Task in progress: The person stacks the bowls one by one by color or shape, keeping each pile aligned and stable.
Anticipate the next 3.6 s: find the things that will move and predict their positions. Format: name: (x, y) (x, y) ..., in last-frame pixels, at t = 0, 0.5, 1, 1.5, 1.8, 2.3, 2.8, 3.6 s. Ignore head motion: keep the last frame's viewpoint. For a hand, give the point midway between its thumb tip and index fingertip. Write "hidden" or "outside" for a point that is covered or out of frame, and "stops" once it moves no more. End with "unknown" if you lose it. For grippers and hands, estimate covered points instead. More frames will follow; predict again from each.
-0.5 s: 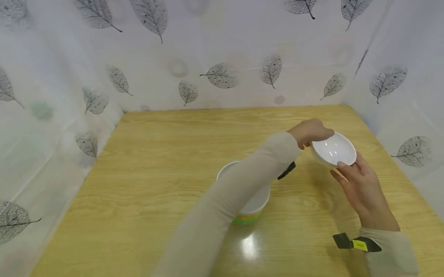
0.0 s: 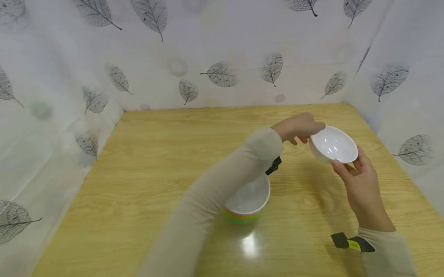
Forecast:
white bowl: (334, 145) (336, 135) (319, 135) (292, 141) (275, 148) (259, 161) (246, 176) (242, 187)
left hand: (320, 132) (325, 118) (297, 124) (273, 137) (258, 140) (240, 156) (229, 171) (224, 183)
right hand: (340, 152) (345, 145) (331, 143) (305, 148) (290, 153) (275, 165) (264, 179) (257, 189)

